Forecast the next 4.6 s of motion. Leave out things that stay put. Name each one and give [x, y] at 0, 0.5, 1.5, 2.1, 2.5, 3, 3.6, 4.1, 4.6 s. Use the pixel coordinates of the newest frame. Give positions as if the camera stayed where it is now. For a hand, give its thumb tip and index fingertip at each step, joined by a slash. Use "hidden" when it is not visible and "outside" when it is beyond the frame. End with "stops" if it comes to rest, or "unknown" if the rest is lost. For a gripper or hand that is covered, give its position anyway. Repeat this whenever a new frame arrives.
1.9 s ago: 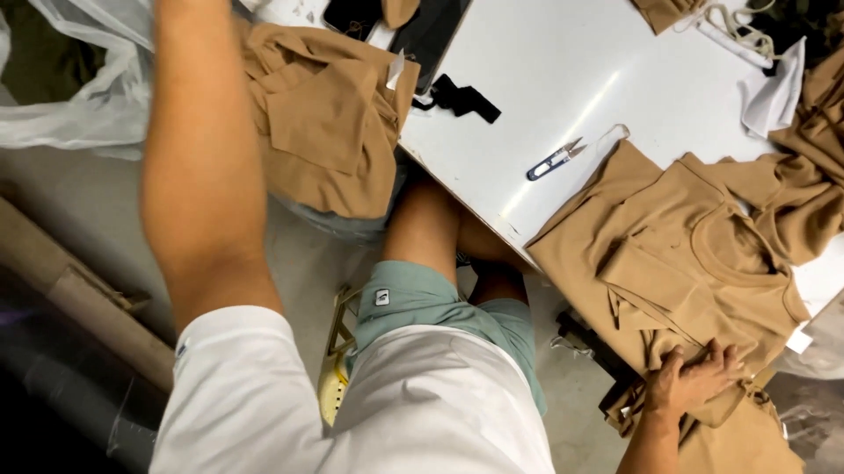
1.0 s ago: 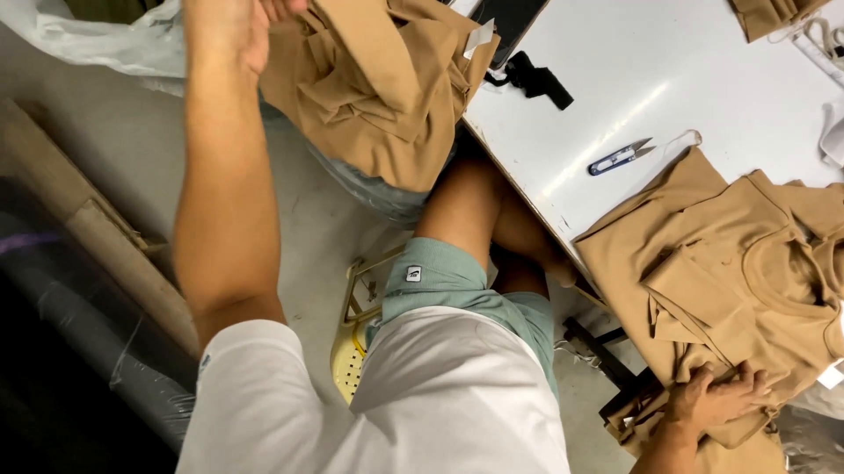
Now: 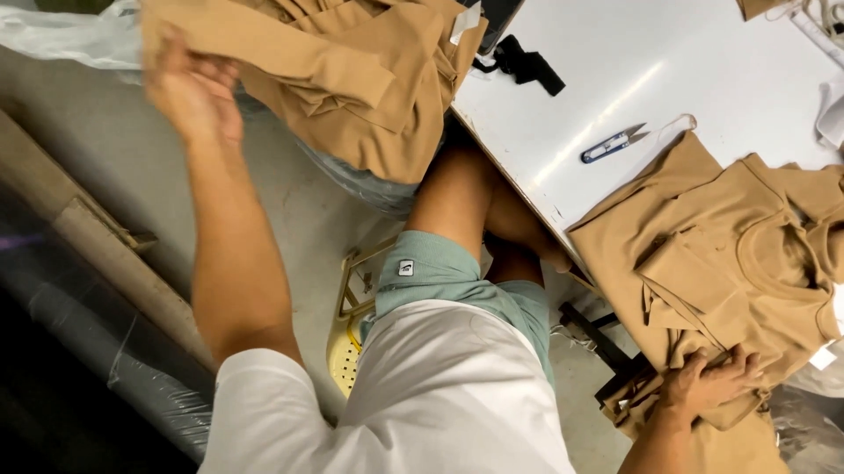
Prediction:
tan crew-neck shirt: [719, 270] [719, 270] [719, 270] [719, 270] [719, 270] [719, 270] [719, 270] [719, 270] [739, 276]
tan shirt with white tag: [369, 92] [369, 92] [369, 92] [369, 92] [386, 82] [335, 58] [360, 58] stops
tan folded cuff pieces: [277, 46] hidden hidden hidden hidden hidden [352, 53] stops
right hand: [708, 352]/[737, 347] [712, 353]/[748, 345] [705, 354]/[739, 348] [728, 368]/[755, 358] [718, 369]/[750, 358] [729, 370]/[744, 355] [685, 321]/[731, 318] [690, 338]/[732, 328] [700, 338]/[741, 328]

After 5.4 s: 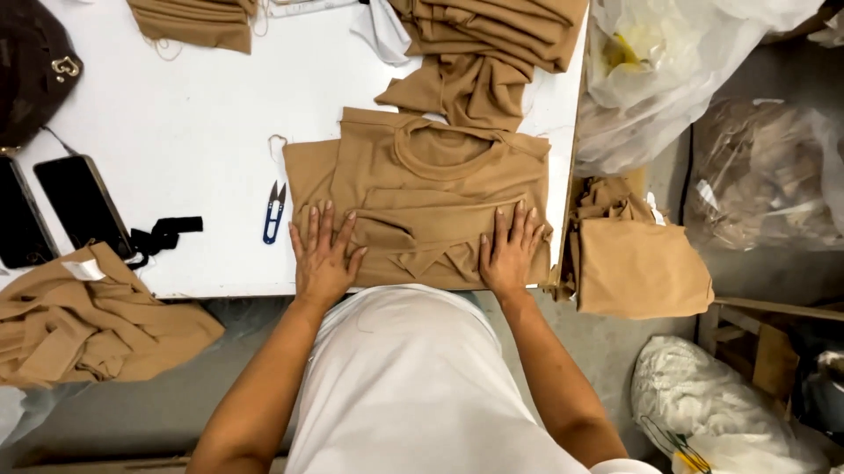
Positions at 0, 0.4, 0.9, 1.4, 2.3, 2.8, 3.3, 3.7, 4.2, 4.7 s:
tan fabric strip: hidden hidden [203, 34] [181, 37] [207, 159] [449, 224] [445, 233] [463, 250] [463, 250] hidden
left hand: [365, 247]/[355, 212] [332, 208]/[324, 191] [168, 30]/outside [152, 51]/[136, 37] [192, 144]/[186, 133] [414, 204]/[416, 177] [409, 212]/[414, 202] [473, 226]/[463, 186] [429, 191]/[412, 155] [356, 138]/[358, 124]
right hand: [482, 233]/[497, 207] [482, 240]/[501, 211] [489, 237]/[502, 208] [489, 237]/[501, 211] [491, 248]/[498, 214] [512, 250]/[515, 230] [458, 251]/[456, 224] [520, 228]/[537, 210] [519, 244]/[519, 222] [464, 211]/[465, 198]

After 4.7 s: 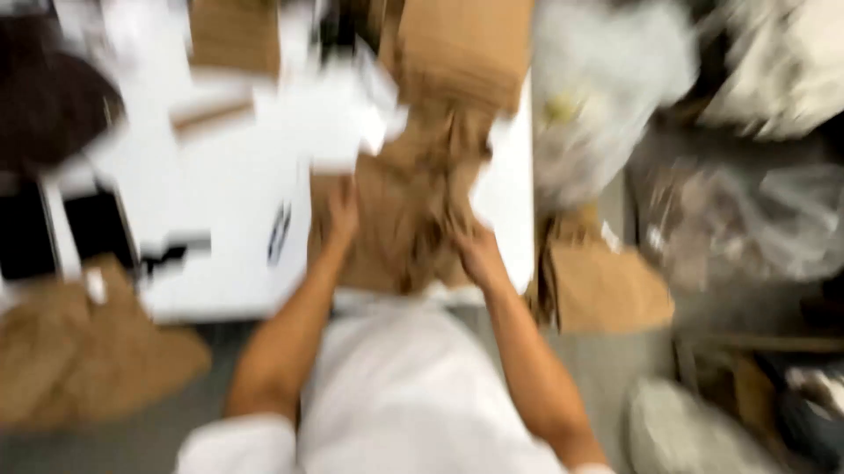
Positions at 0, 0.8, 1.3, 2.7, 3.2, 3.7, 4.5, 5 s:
tan crew-neck shirt: [396, 224] [353, 240] [355, 246] [623, 288] [590, 296] [569, 294] [596, 284] [594, 285]
left hand: [346, 180]/[347, 174] [349, 221]/[338, 186] [354, 224]/[345, 195] [657, 267]/[653, 225] [555, 269]/[552, 242] [545, 258]/[538, 237] [480, 247]/[477, 235] [127, 354]/[94, 373]
right hand: [441, 227]/[440, 222] [357, 240]/[368, 205] [361, 236]/[370, 201] [647, 309]/[661, 309] [624, 308]/[669, 322] [631, 288]/[645, 286] [640, 288]/[661, 290] [480, 264]/[498, 242]

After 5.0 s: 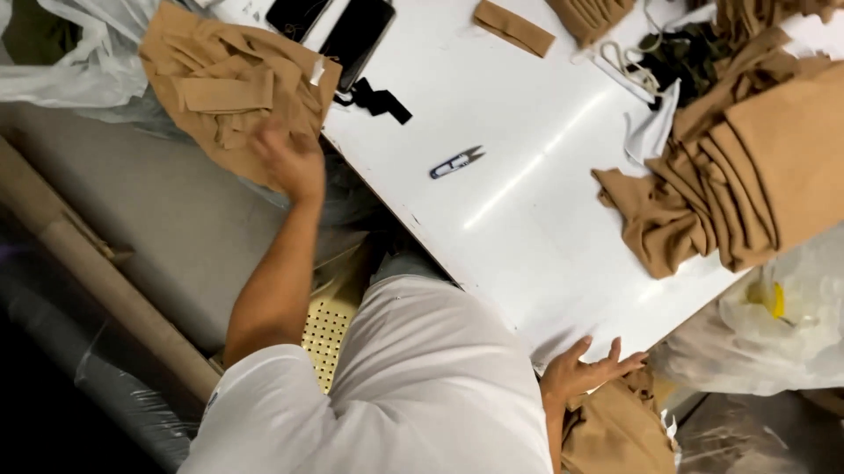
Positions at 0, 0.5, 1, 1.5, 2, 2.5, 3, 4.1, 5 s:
tan shirt with white tag: [237, 92] [235, 87] [191, 75] [89, 93] [567, 258] [568, 267] [569, 275] stops
tan folded cuff pieces: [227, 92] [227, 92] [227, 92] [227, 92] [227, 92] [227, 92] [552, 250] [503, 234] [508, 271]
left hand: [308, 127]/[278, 117] [321, 148]/[266, 83] [198, 94]/[195, 80] outside [553, 296]/[567, 238] [510, 246]/[507, 219] [555, 236]/[543, 229] [674, 349]/[728, 313] [505, 259]/[490, 235]
right hand: [592, 340]/[623, 339] [561, 295]/[566, 289] [540, 267]/[558, 254] [525, 271]/[544, 250] [652, 335]/[608, 296] [600, 362]/[623, 369] [610, 332]/[630, 328] [589, 334]/[586, 327] [542, 310]/[570, 285]

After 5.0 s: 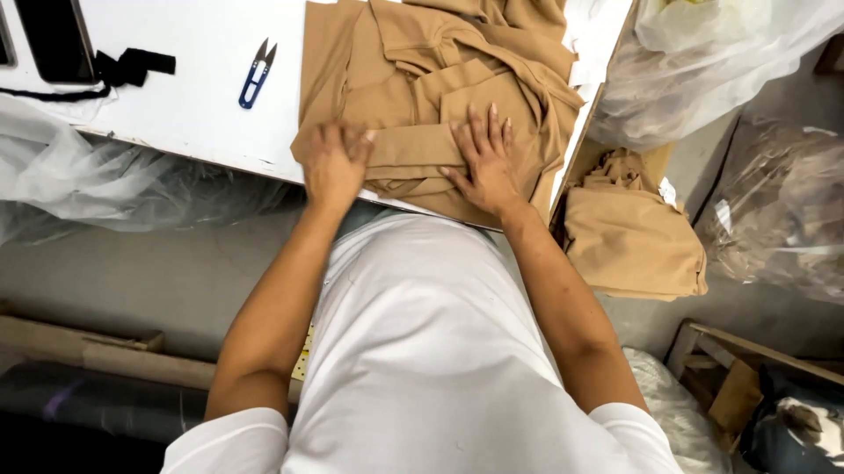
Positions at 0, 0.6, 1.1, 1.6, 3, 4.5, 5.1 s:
tan shirt with white tag: [435, 112] [429, 122] [421, 124] [417, 93] [409, 110] stops
tan folded cuff pieces: [402, 150] [411, 163] [411, 163] [411, 163] [383, 141] [444, 131] [444, 131]
left hand: [373, 142]/[345, 127] [313, 132]/[301, 134] [348, 94]/[336, 83] [303, 24]/[299, 19] [337, 165]/[363, 137] outside outside
right hand: [440, 168]/[454, 124] [550, 141]/[556, 140] [559, 103]/[574, 91] [562, 51]/[561, 56] [424, 166]/[413, 141] [423, 156]/[464, 113] [421, 157]/[462, 112]

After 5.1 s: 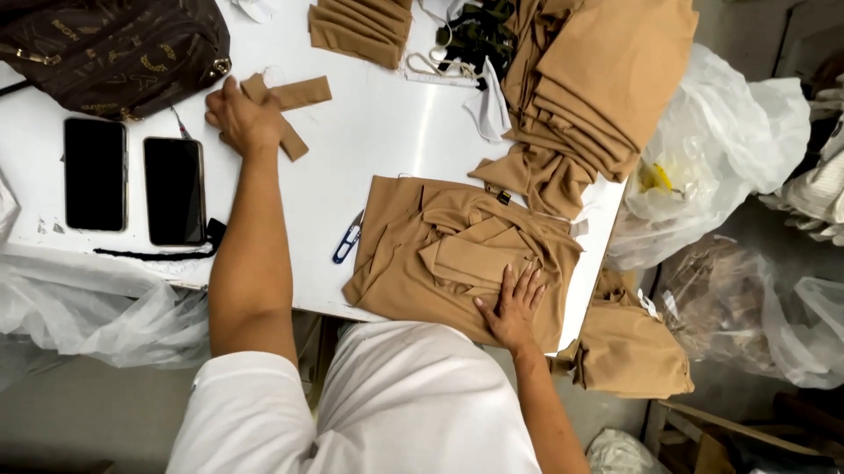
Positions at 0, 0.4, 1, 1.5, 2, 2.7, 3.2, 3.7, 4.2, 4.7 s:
tan shirt with white tag: [462, 257] [462, 257] [462, 257] [462, 257] [470, 260] [478, 260] [447, 249] [428, 246] [425, 243] [425, 240]
tan fabric strip: [293, 95] [347, 145] [460, 252] hidden hidden hidden hidden hidden hidden hidden
tan fabric strip: [277, 121] [369, 153] [479, 279] [479, 279] [479, 279] hidden hidden hidden hidden hidden
tan folded cuff pieces: [472, 261] [472, 261] [472, 261] [501, 273] [531, 293] [531, 293] hidden hidden hidden hidden
left hand: [273, 95]/[230, 76] [375, 147]/[360, 136] [451, 252]/[439, 241] [475, 266]/[477, 245] [397, 249]/[387, 243] [498, 289]/[510, 256] [388, 244]/[385, 227] [467, 269]/[469, 254] [443, 227]/[437, 201] [417, 243]/[406, 215]
right hand: [477, 298]/[509, 262] [477, 303]/[506, 270] [510, 313]/[524, 290] [502, 291]/[505, 292] [552, 305]/[573, 302] [559, 318]/[554, 296] [436, 271]/[444, 258] [453, 262]/[492, 237] [472, 241]/[504, 225] [559, 306]/[580, 305]

